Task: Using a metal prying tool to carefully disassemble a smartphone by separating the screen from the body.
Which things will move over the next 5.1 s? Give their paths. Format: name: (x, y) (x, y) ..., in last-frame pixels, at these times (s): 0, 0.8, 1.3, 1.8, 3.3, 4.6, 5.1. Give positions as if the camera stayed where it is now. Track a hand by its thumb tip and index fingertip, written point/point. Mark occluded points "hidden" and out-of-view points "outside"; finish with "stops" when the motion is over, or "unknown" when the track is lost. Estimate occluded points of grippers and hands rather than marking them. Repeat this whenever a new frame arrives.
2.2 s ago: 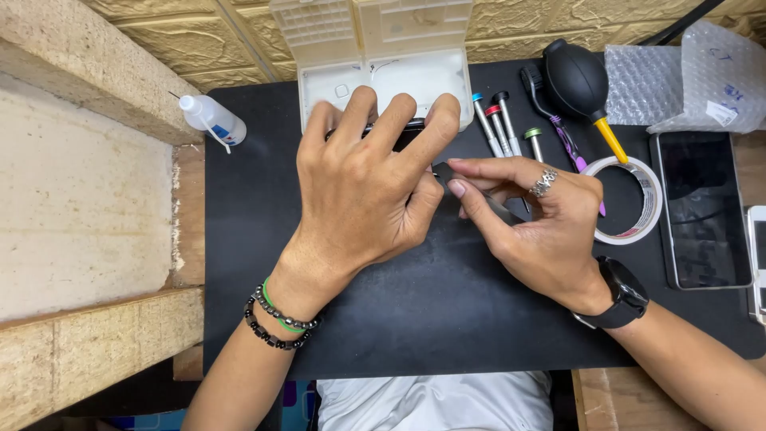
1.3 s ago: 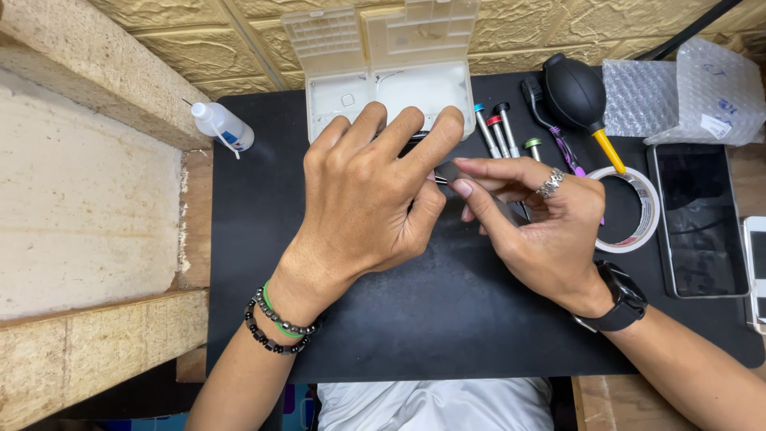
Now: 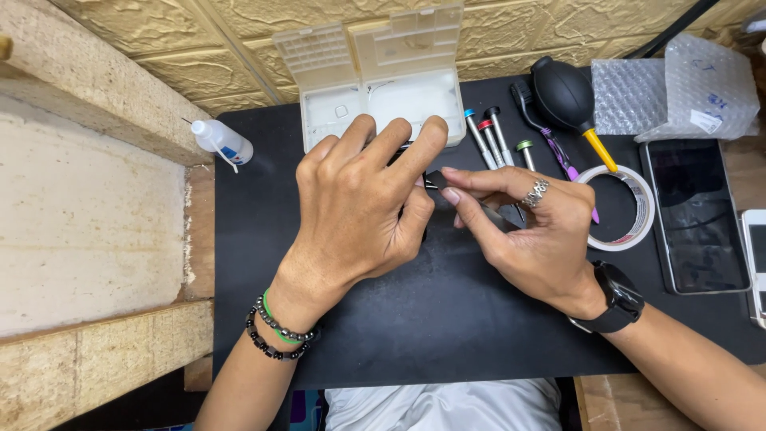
black smartphone: (401, 154) (398, 153) (398, 149) (396, 152) (399, 156) (408, 189) (408, 189)
flat metal prying tool: (481, 199) (479, 198) (472, 175) (472, 202) (481, 182) (483, 216) (492, 189)
left hand: (408, 182)/(432, 133) (408, 177)/(432, 131) (409, 176)/(430, 130) (409, 178)/(430, 129) (422, 167)/(428, 141) (409, 150)/(429, 135) (412, 149)/(425, 134)
right hand: (450, 187)/(451, 179) (445, 187)/(443, 174) (445, 177)/(440, 159) (444, 189)/(440, 179) (447, 185)/(441, 173) (441, 196)/(442, 191) (438, 184)/(433, 171)

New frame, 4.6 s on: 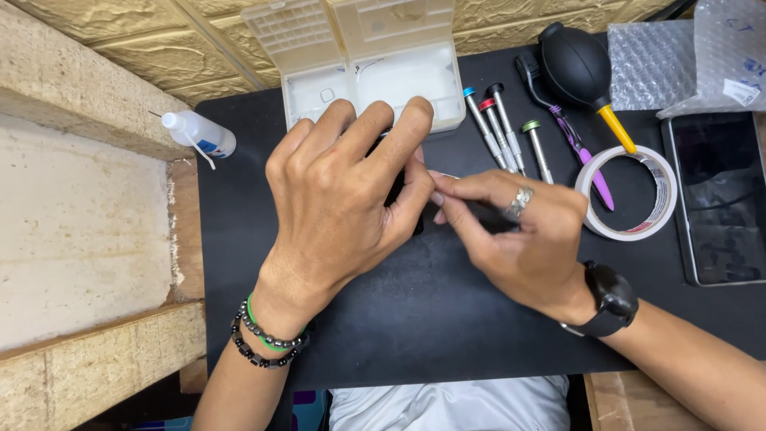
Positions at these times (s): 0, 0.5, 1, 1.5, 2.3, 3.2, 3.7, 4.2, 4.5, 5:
black smartphone: (396, 186) (396, 186) (398, 185) (398, 185) (397, 184) (396, 185) (382, 142) stops
flat metal prying tool: (482, 212) (493, 180) (486, 208) (485, 202) (482, 217) (480, 191) (476, 223) (474, 230) (469, 237) (469, 242)
right hand: (435, 190)/(436, 185) (432, 176)/(426, 162) (440, 192)/(443, 185) (436, 196)/(436, 187) (438, 204)/(440, 193) (432, 198)/(431, 197) (439, 208)/(437, 200) (437, 210)/(435, 204) (434, 211)/(434, 205) (431, 215)/(437, 213)

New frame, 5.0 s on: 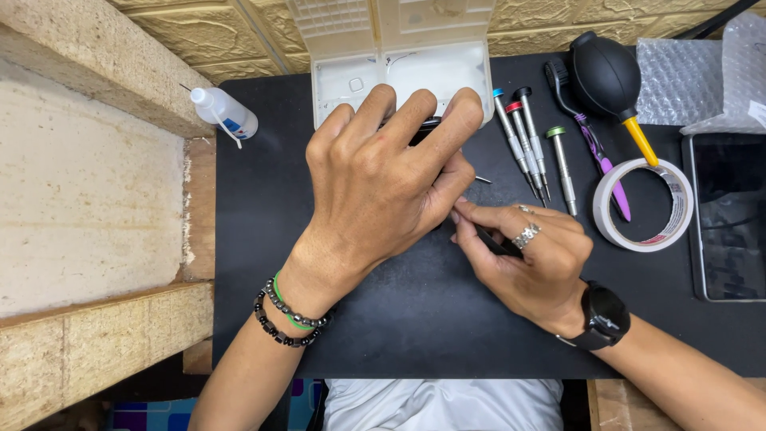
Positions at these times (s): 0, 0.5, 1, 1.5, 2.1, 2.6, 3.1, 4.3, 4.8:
black smartphone: (424, 132) (422, 130) (423, 132) (423, 133) (421, 131) (422, 132) (422, 132) (432, 175) (432, 176)
flat metal prying tool: (493, 239) (499, 234) (510, 204) (508, 211) (494, 233) (490, 234) (500, 222) (494, 233) (495, 233)
right hand: (456, 211)/(463, 209) (454, 211)/(457, 210) (464, 192)/(462, 193) (464, 200)/(469, 190) (466, 207)/(465, 206) (459, 211)/(457, 213) (459, 211)/(457, 202) (457, 220)/(458, 214) (456, 217)/(457, 212)

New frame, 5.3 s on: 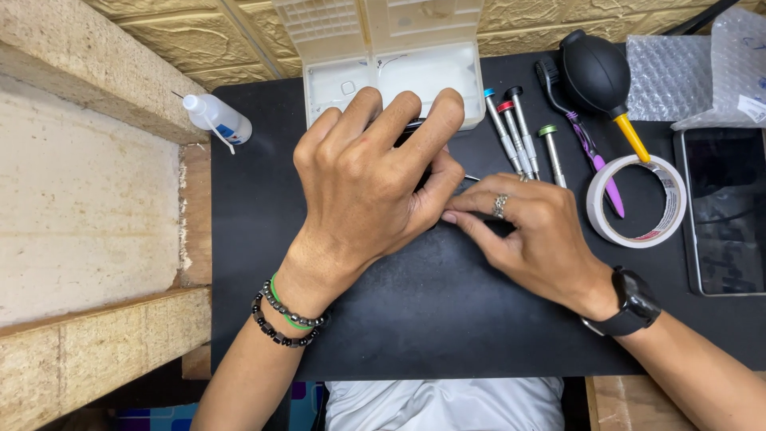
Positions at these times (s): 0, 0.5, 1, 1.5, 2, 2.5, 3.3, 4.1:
black smartphone: (423, 178) (419, 175) (420, 176) (417, 174) (414, 170) (417, 173) (415, 170) (398, 130)
flat metal prying tool: (492, 223) (489, 231) (485, 228) (486, 214) (483, 232) (479, 239) (482, 237) (505, 180)
left hand: (417, 140)/(440, 114) (417, 135)/(437, 111) (416, 135)/(438, 115) (413, 133)/(435, 112) (407, 130)/(429, 109) (410, 137)/(432, 112) (410, 128)/(432, 109) (416, 157)/(436, 104)
right hand: (449, 214)/(446, 212) (450, 220)/(451, 212) (445, 223)/(441, 217) (447, 216)/(436, 213) (447, 231)/(447, 220) (448, 227)/(453, 228) (442, 236)/(444, 230) (473, 172)/(467, 167)

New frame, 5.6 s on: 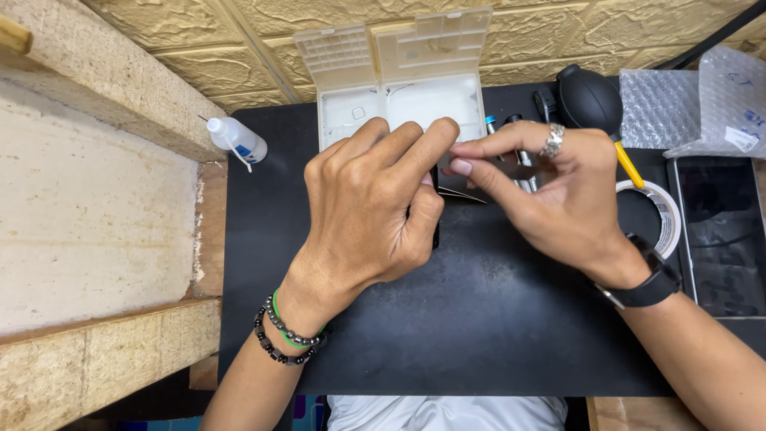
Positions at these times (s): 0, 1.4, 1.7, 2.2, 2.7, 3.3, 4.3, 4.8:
black smartphone: (419, 198) (398, 187) (401, 195) (394, 190) (377, 171) (372, 167) (425, 199) (427, 200)
flat metal prying tool: (497, 169) (494, 152) (494, 152) (487, 155) (486, 164) (487, 159) (510, 168) (501, 192)
left hand: (417, 178)/(442, 146) (408, 203)/(426, 150) (421, 199)/(428, 146) (439, 186)/(420, 141) (422, 176)/(414, 139) (421, 176)/(415, 150) (431, 174)/(428, 169) (427, 177)/(428, 169)
right hand: (453, 163)/(459, 154) (456, 159)/(456, 148) (456, 158)/(455, 148) (454, 159)/(454, 147) (451, 158)/(455, 149) (454, 149)/(458, 144) (484, 166)/(487, 148) (467, 170)/(476, 177)

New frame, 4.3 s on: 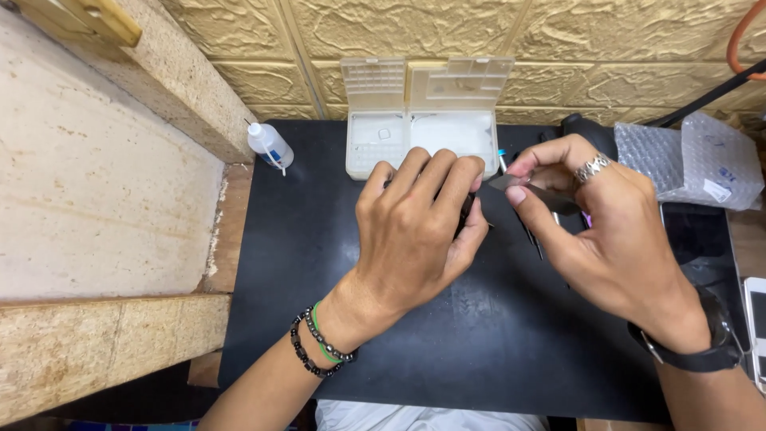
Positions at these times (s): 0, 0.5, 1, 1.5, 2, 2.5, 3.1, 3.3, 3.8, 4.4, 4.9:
black smartphone: (462, 213) (463, 214) (459, 211) (429, 210) (438, 215) (440, 218) (434, 210) (435, 210) (437, 209) (447, 218) (445, 221)
flat metal prying tool: (536, 194) (531, 211) (518, 192) (512, 185) (514, 193) (511, 186) (516, 178) (517, 178) (523, 181) (523, 195) (521, 188)
left hand: (468, 191)/(469, 186) (463, 194)/(468, 187) (465, 193)/(467, 173) (463, 204)/(442, 171) (466, 196)/(447, 184) (466, 203)/(449, 188) (472, 204)/(458, 188) (479, 200)/(461, 183) (474, 194)/(475, 181) (484, 200)/(449, 186) (483, 202)/(464, 197)
right hand: (513, 190)/(516, 175) (502, 191)/(511, 197) (489, 198)/(496, 183) (480, 194)/(484, 177) (482, 186)/(487, 178) (485, 197)/(484, 184) (485, 190)/(492, 179) (486, 188)/(492, 177) (484, 188)/(490, 178) (494, 189)/(487, 185) (495, 203)/(495, 191)

